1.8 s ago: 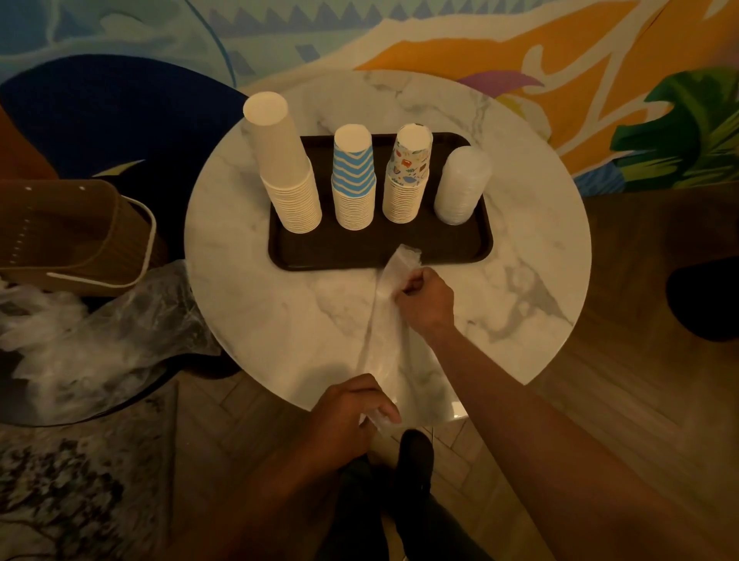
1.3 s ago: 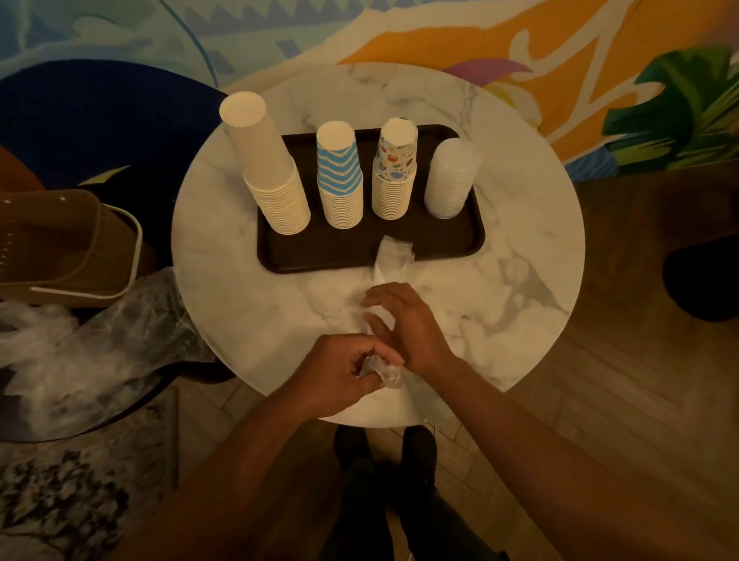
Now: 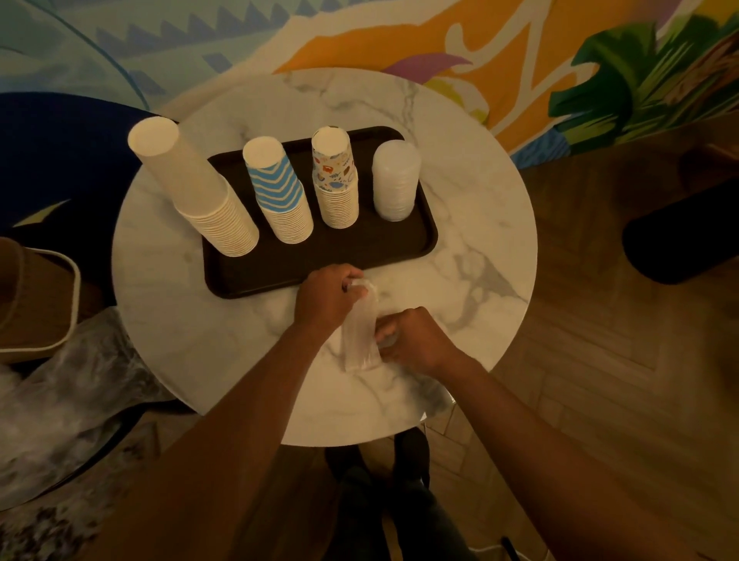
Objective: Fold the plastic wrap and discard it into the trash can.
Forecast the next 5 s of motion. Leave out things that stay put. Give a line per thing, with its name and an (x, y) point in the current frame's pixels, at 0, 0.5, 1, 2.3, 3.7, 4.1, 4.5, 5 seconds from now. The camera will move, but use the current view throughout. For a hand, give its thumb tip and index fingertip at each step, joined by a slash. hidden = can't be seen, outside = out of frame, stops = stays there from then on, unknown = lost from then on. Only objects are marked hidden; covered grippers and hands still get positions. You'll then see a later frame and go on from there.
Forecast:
narrow clear plastic wrap: (360, 326) (364, 332) (367, 327) (363, 323) (360, 292) (372, 312) (480, 297) (612, 328)
left hand: (365, 291)/(362, 278) (363, 292)/(357, 290) (349, 323)/(364, 313) (362, 350)/(355, 327) (361, 294)/(348, 296) (368, 302)/(359, 294) (477, 294)/(473, 283) (604, 324)/(588, 313)
right hand: (380, 357)/(374, 343) (374, 389)/(365, 353) (386, 365)/(377, 353) (371, 319)/(386, 323) (364, 301)/(373, 297) (371, 319)/(386, 311) (483, 308)/(480, 275) (602, 334)/(594, 320)

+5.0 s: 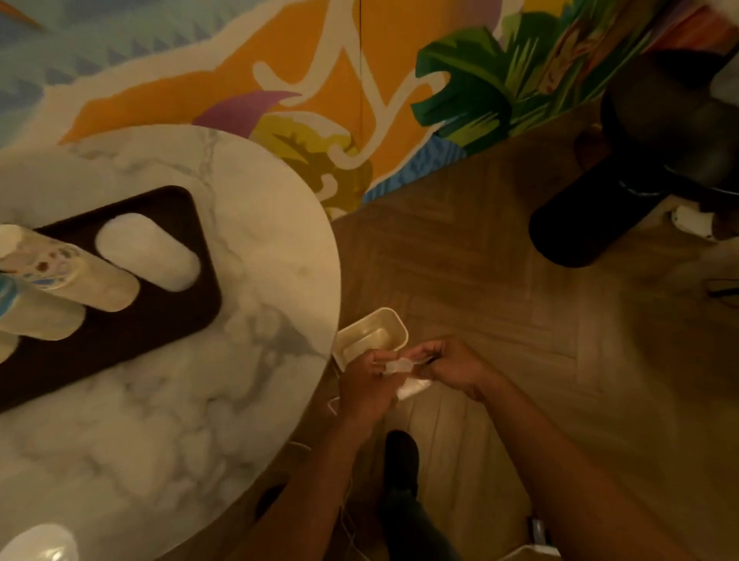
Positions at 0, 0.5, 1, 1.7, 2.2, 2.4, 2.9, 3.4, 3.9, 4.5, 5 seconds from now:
narrow clear plastic wrap: (406, 376) (403, 351) (382, 337) (382, 336) hidden hidden hidden hidden hidden hidden hidden
left hand: (409, 368)/(398, 356) (396, 360)/(389, 356) (387, 337)/(370, 346) (386, 375)/(386, 376) (357, 408)/(364, 399) (251, 475)/(262, 472) outside outside outside outside outside
right hand: (415, 377)/(404, 362) (409, 347)/(405, 334) (407, 352)/(404, 346) (394, 360)/(390, 354) (322, 371)/(317, 368) (243, 433)/(225, 437) outside outside outside outside outside

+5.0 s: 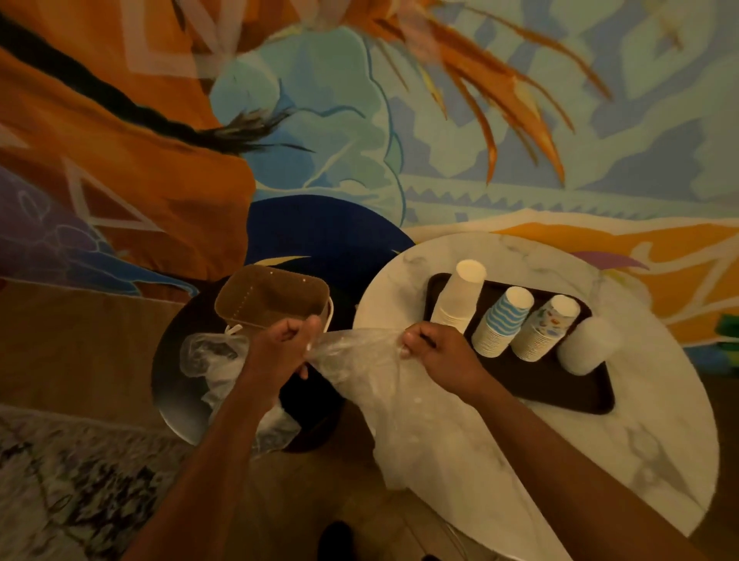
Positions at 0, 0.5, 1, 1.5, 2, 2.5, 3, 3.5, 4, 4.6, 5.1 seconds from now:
wide clear plastic wrap: (398, 399) (473, 419) (448, 398) (427, 388) (454, 363) (468, 359) (495, 400) (489, 415) (464, 436) (464, 461) (463, 485)
left hand: (315, 317)/(317, 337) (421, 334)/(417, 354) (430, 326)/(417, 339) (415, 331)/(410, 331) (373, 301)/(377, 316) (453, 360)/(453, 365) (384, 338)/(398, 353) (436, 359)/(438, 367) (394, 382)/(398, 383) (442, 397)/(452, 406) (419, 372)/(424, 376)
right hand: (407, 336)/(399, 347) (496, 356)/(494, 372) (515, 431)/(518, 474) (469, 422)/(464, 442) (548, 345)/(534, 349) (516, 389)/(501, 350) (553, 366)/(529, 369) (508, 411)/(496, 402) (530, 507)/(549, 538) (505, 361)/(478, 367) (534, 395)/(530, 401)

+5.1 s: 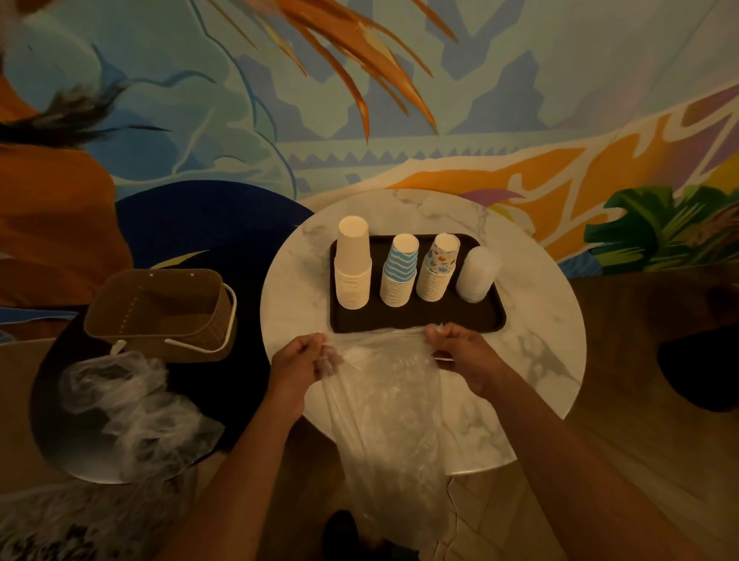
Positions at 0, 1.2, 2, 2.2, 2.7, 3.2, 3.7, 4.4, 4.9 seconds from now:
wide clear plastic wrap: (387, 428) (414, 402) (413, 408) (411, 406) (397, 398) (388, 393) (392, 381) (418, 400) (409, 393)
left hand: (320, 337)/(327, 340) (379, 382)/(361, 387) (342, 453)/(375, 396) (367, 465)/(378, 391) (366, 470)/(374, 372) (384, 424)/(386, 404) (350, 386)/(350, 378) (355, 434)/(373, 416) (345, 382)/(347, 398)
right hand: (427, 329)/(426, 336) (447, 383)/(448, 405) (464, 440)/(451, 434) (466, 451)/(453, 437) (443, 429)/(435, 428) (413, 390)/(431, 397) (458, 384)/(457, 376) (486, 455)/(460, 406) (479, 433)/(460, 387)

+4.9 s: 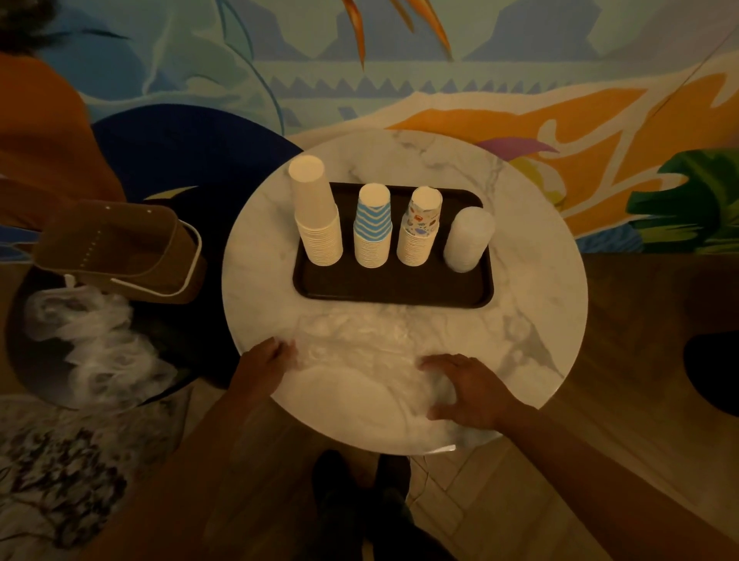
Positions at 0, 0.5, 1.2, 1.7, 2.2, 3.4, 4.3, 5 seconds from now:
wide clear plastic wrap: (360, 364) (366, 344) (375, 345) (404, 350) (397, 348) (354, 342) (353, 369) (349, 334)
left hand: (293, 344)/(295, 361) (296, 327)/(293, 343) (342, 320)/(328, 314) (390, 334)/(378, 317) (396, 325)/(396, 319) (348, 351)/(324, 321) (339, 328)/(344, 324) (335, 352)/(345, 327)
right hand: (427, 418)/(419, 365) (440, 341)/(442, 355) (421, 325)/(450, 339) (430, 347)/(469, 337) (407, 328)/(413, 340) (357, 348)/(396, 328) (372, 383)/(371, 370) (360, 359)/(366, 322)

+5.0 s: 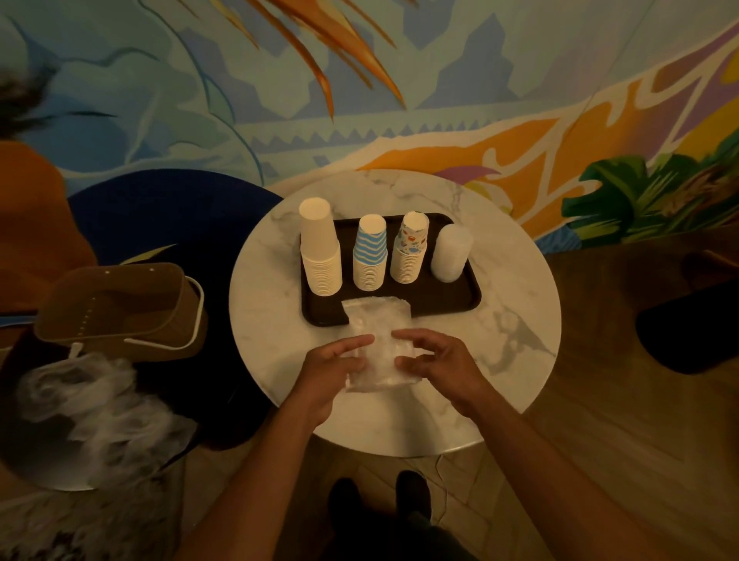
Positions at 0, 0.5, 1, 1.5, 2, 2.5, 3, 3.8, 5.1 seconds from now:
wide clear plastic wrap: (380, 344) (391, 349) (450, 342) (579, 311) (602, 331) (514, 366) hidden hidden hidden
left hand: (369, 363)/(375, 339) (382, 358)/(380, 342) (437, 332)/(440, 327) (597, 304)/(565, 296) (603, 325)/(581, 331) (519, 366)/(505, 367) (511, 379)/(491, 383) (585, 348)/(587, 347) (216, 480)/(213, 476)
right hand: (395, 363)/(395, 330) (404, 358)/(400, 338) (465, 323)/(463, 328) (586, 311)/(581, 308) (612, 328)/(602, 328) (574, 362)/(575, 358) (534, 360)/(535, 359) (598, 325)/(598, 317) (288, 418)/(288, 414)

